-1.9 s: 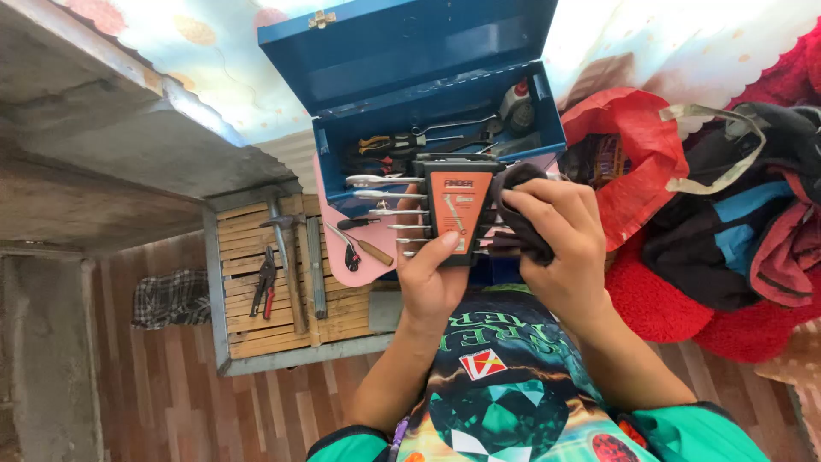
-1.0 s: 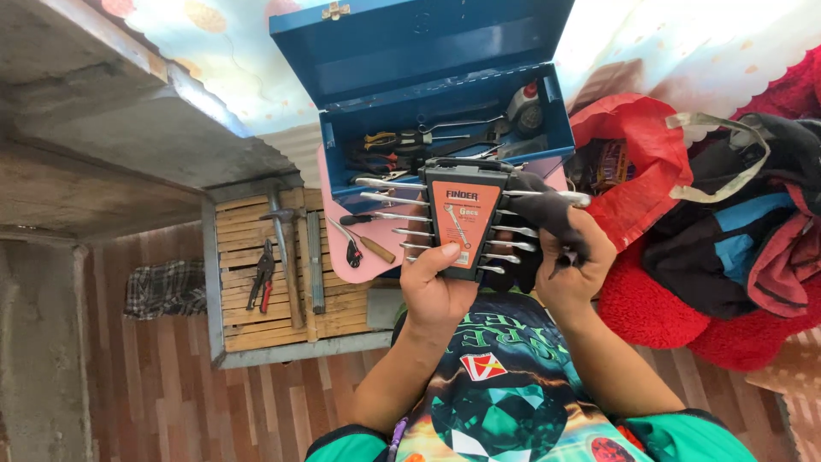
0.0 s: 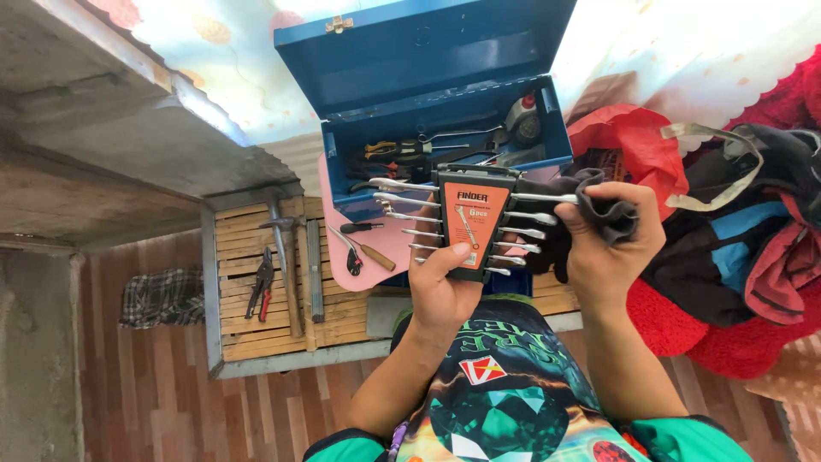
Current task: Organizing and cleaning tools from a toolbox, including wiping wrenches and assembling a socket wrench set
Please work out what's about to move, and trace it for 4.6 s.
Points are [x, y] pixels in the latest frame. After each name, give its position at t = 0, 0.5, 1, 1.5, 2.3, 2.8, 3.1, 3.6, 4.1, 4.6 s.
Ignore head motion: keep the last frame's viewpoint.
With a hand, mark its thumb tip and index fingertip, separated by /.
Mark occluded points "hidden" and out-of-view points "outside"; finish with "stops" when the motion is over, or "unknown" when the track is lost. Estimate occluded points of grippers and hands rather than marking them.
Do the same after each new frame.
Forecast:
wrench set in black holder with orange label: [472, 221] [452, 217] [467, 223] [462, 220] [463, 221] [461, 214] [470, 217] [467, 217] [466, 213] [463, 211]
dark cleaning cloth: [597, 216] [544, 249] [524, 232] [537, 236] [540, 272] [526, 266] [523, 264] [523, 264] [514, 277] [503, 285]
left hand: [463, 250]/[455, 191] [451, 246]/[429, 188] [466, 256]/[433, 200] [458, 253]/[433, 193] [446, 256]/[467, 204] [453, 245]/[423, 182] [459, 245]/[429, 186] [451, 241]/[429, 189] [455, 243]/[420, 189] [439, 229]/[423, 182]
right hand: [559, 203]/[591, 198] [550, 233]/[552, 214] [523, 254]/[510, 213] [526, 254]/[519, 214] [537, 248]/[521, 226] [526, 241]/[514, 207] [514, 241]/[511, 216] [522, 247]/[535, 232] [518, 232]/[512, 210] [521, 240]/[503, 218]

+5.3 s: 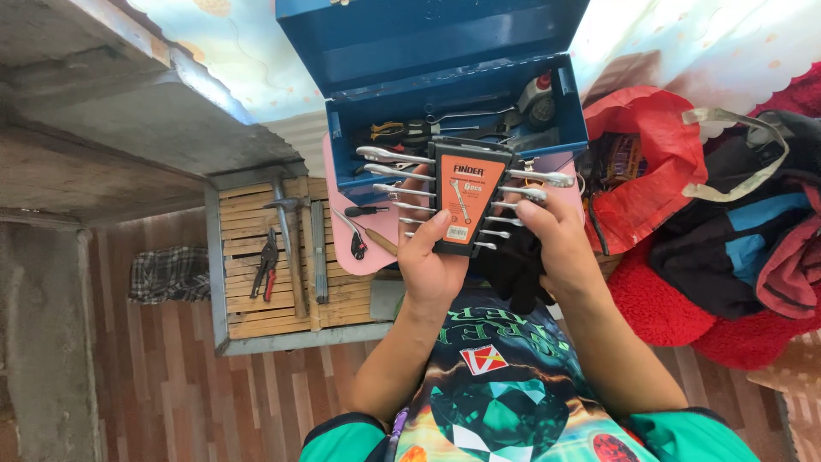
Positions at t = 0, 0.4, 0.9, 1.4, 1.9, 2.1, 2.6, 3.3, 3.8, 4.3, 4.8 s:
wrench set in black holder with orange label: [467, 195] [462, 184] [461, 184] [462, 186] [426, 180] [464, 191] [465, 190] [456, 184] [444, 179] [441, 182] [439, 187]
dark cleaning cloth: [516, 267] [520, 252] [522, 259] [511, 260] [532, 231] [477, 205] [456, 189] [448, 213] [421, 201] [491, 206] [484, 229]
left hand: [445, 217]/[425, 166] [433, 207]/[416, 154] [437, 208]/[420, 153] [433, 206]/[420, 155] [383, 206]/[381, 155] [400, 216]/[419, 163] [403, 202]/[433, 159] [419, 213]/[404, 161] [414, 212]/[392, 156] [398, 210]/[392, 157] [381, 214]/[387, 156]
right hand: [520, 212]/[506, 199] [520, 197]/[506, 186] [524, 199]/[513, 188] [523, 205]/[509, 192] [539, 234]/[548, 215] [468, 200]/[474, 175] [455, 189]/[457, 174] [441, 220]/[435, 199] [423, 195]/[416, 177] [436, 245]/[429, 215] [481, 218]/[476, 197]

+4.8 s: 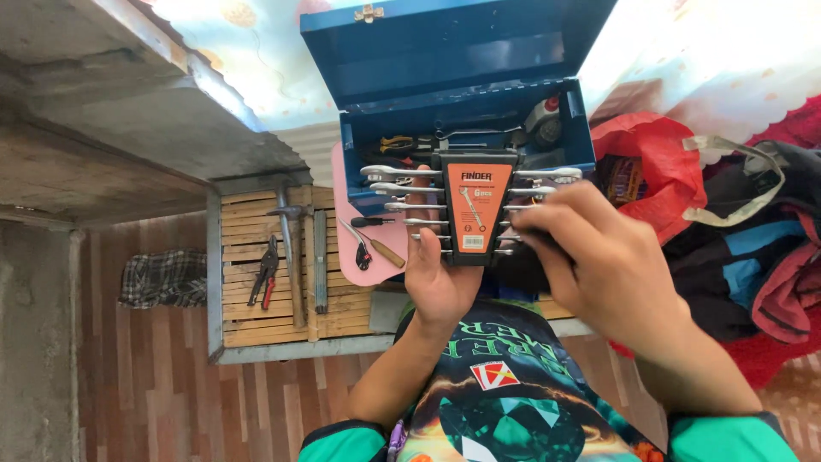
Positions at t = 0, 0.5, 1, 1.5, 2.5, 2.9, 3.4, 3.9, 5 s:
wrench set in black holder with orange label: [477, 205] [487, 207] [490, 209] [489, 219] [493, 216] [501, 215] [497, 214] [476, 213] [495, 262]
dark cleaning cloth: [529, 250] [516, 237] [482, 221] [557, 212] [521, 251] [542, 248] [525, 259] [599, 242] [567, 259]
left hand: [420, 230]/[425, 173] [424, 232]/[439, 175] [420, 233]/[437, 173] [428, 237]/[437, 177] [435, 230]/[440, 171] [451, 226]/[454, 171] [471, 224]/[477, 173] [452, 238]/[434, 190] [460, 279]/[475, 236]
right hand: [524, 240]/[523, 219] [521, 216]/[503, 190] [497, 238]/[480, 209] [545, 137]/[552, 118] [548, 191]/[537, 171] [557, 192]/[545, 173] [514, 181]/[506, 162] [630, 191]/[622, 167] [544, 246]/[525, 220]

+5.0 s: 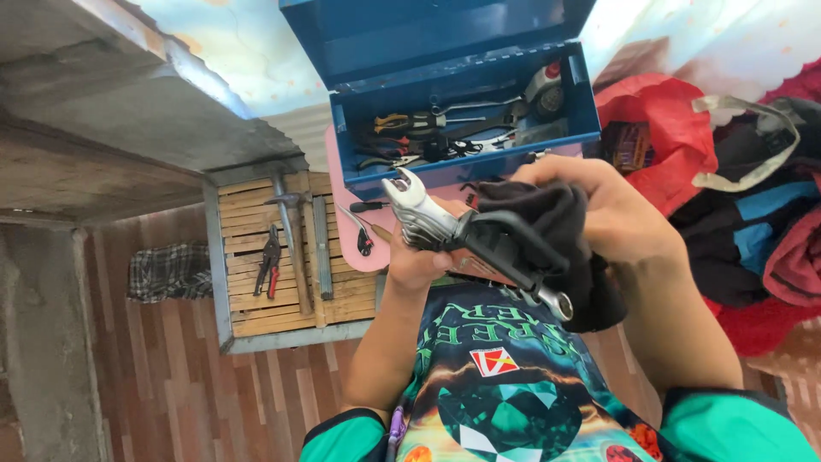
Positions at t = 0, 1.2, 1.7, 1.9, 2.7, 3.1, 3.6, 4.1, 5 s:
wrench set in black holder with orange label: [481, 244] [443, 163] [454, 183] [501, 179] [507, 211] [498, 203] [486, 187] [495, 182] [481, 184]
dark cleaning cloth: [554, 237] [551, 205] [502, 204] [558, 199] [646, 198] [554, 203] [516, 208] [503, 225] [530, 229]
left hand: [445, 262]/[460, 217] [409, 204]/[421, 151] [458, 260]/[436, 158] [501, 256]/[480, 193] [470, 229]/[464, 201] [494, 238]/[473, 187] [504, 237]/[471, 183] [502, 235]/[471, 178] [451, 221]/[438, 175]
right hand: [529, 225]/[510, 198] [555, 189]/[573, 171] [461, 244]/[487, 175] [526, 219]/[546, 163] [642, 175]/[663, 172] [543, 214]/[555, 174] [500, 219]/[498, 186] [493, 228]/[493, 196] [513, 230]/[515, 201]

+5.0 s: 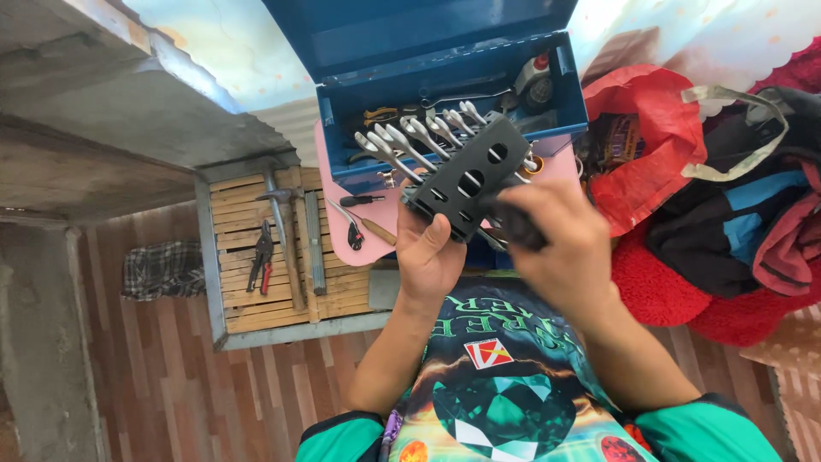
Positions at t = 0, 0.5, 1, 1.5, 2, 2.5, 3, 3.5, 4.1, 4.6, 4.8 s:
wrench set in black holder with orange label: [468, 180] [474, 183] [472, 179] [492, 191] [493, 184] [484, 181] [466, 184] [475, 186] [492, 197] [471, 177] [456, 177]
dark cleaning cloth: [517, 225] [537, 199] [504, 208] [556, 200] [550, 204] [570, 164] [484, 227] [527, 159] [534, 229] [490, 220] [467, 224]
left hand: [438, 217]/[425, 171] [439, 219]/[432, 173] [463, 214]/[441, 168] [464, 223]/[454, 192] [475, 213]/[446, 183] [481, 230]/[453, 175] [480, 217]/[436, 170] [486, 225]/[445, 170] [456, 230]/[432, 169] [430, 206]/[466, 157] [375, 242]/[417, 141]
right hand: [501, 225]/[502, 197] [518, 207]/[520, 171] [497, 198]/[496, 170] [528, 197]/[536, 164] [519, 193]/[536, 170] [544, 169]/[578, 132] [479, 238]/[473, 205] [507, 151]/[513, 134] [568, 134]/[549, 122] [471, 213]/[504, 169] [454, 248]/[458, 201]

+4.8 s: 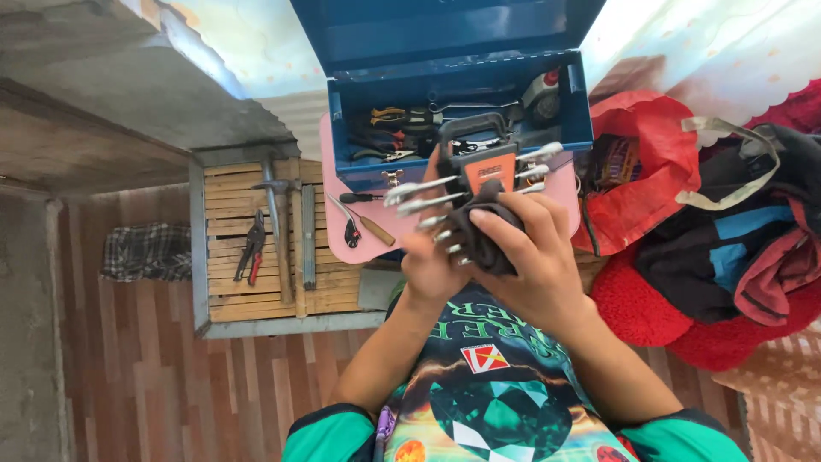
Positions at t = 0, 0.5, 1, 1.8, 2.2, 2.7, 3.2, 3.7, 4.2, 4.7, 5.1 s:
wrench set in black holder with orange label: [485, 186] [490, 234] [497, 236] [475, 186] [482, 197] [482, 203] [481, 205] [484, 210] [491, 209] [486, 210] [478, 204]
dark cleaning cloth: [490, 234] [577, 243] [549, 246] [535, 331] [524, 157] [505, 194] [510, 183] [506, 201] [549, 209] [525, 177] [493, 178]
left hand: [401, 243]/[446, 146] [455, 268]/[465, 202] [468, 269]/[487, 229] [429, 184]/[439, 160] [459, 200]/[465, 160] [468, 202]/[475, 172] [455, 200]/[473, 168] [460, 201]/[476, 176] [436, 192]/[471, 169] [459, 196]/[476, 177] [450, 191]/[461, 181]
right hand: [471, 257]/[486, 210] [575, 249]/[574, 192] [525, 280]/[515, 211] [531, 365]/[499, 312] [517, 187]/[515, 161] [507, 212]/[504, 172] [515, 226]/[494, 193] [501, 210]/[509, 192] [552, 213]/[570, 198] [511, 227]/[513, 221] [494, 211]/[500, 201]

